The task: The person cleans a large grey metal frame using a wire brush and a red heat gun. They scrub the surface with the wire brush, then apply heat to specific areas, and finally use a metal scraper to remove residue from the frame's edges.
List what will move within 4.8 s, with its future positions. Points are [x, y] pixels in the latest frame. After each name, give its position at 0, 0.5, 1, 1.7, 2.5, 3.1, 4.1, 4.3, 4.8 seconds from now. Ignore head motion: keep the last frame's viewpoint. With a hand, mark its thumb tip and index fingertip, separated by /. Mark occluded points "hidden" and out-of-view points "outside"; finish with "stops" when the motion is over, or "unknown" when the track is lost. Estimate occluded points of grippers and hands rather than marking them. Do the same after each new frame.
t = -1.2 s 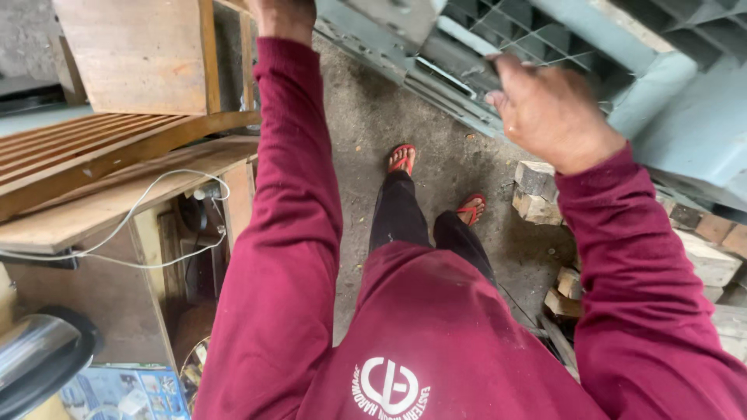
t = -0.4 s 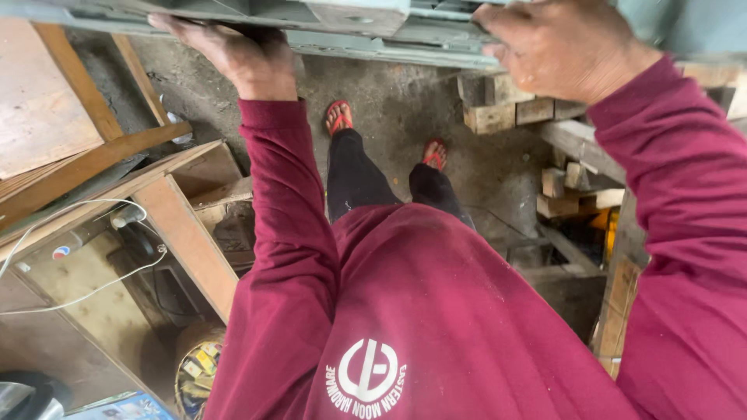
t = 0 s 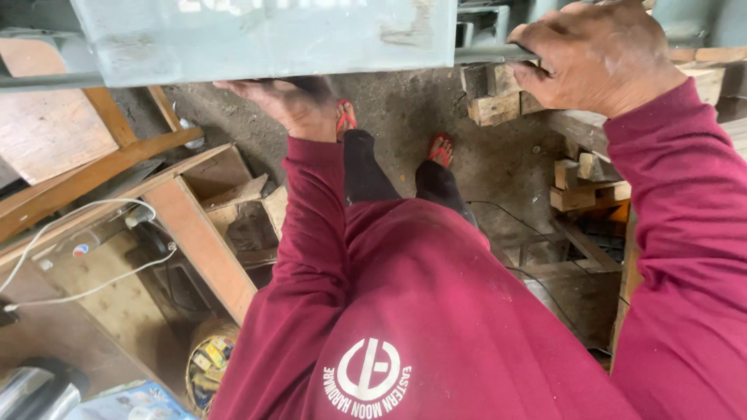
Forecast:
large grey pallet frame: [350, 35] [359, 49] [645, 243] [645, 243] [645, 243] [645, 243] hidden hidden hidden
left hand: [217, 91]/[224, 39] [295, 102]/[311, 81] [425, 183]/[430, 174] [493, 264]/[493, 264] [505, 387]/[502, 381] outside outside outside outside
right hand: [522, 68]/[532, 41] [491, 99]/[496, 83] [444, 209]/[436, 196] [495, 288]/[514, 271] [508, 402]/[517, 398] outside outside outside outside

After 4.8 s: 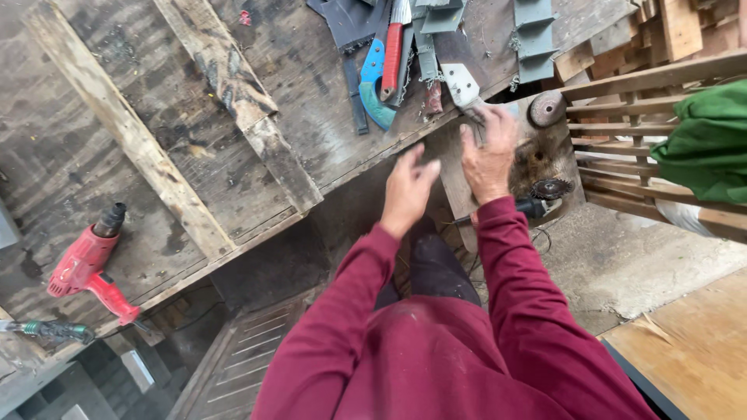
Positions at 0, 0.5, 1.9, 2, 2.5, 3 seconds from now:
long bent metal scraper with brown handle: [432, 91] [430, 76] [265, 178] [252, 198] outside outside
hand saw with white wrapped handle: [461, 82] [461, 86] [332, 104] [333, 103] [333, 103] hidden
left hand: [435, 166]/[419, 146] [439, 91]/[419, 93] [360, 226]/[339, 214] [349, 233]/[328, 226] outside outside
right hand: [464, 126]/[477, 107] [473, 124]/[482, 72] [340, 160]/[327, 132] [320, 177]/[303, 155] outside outside

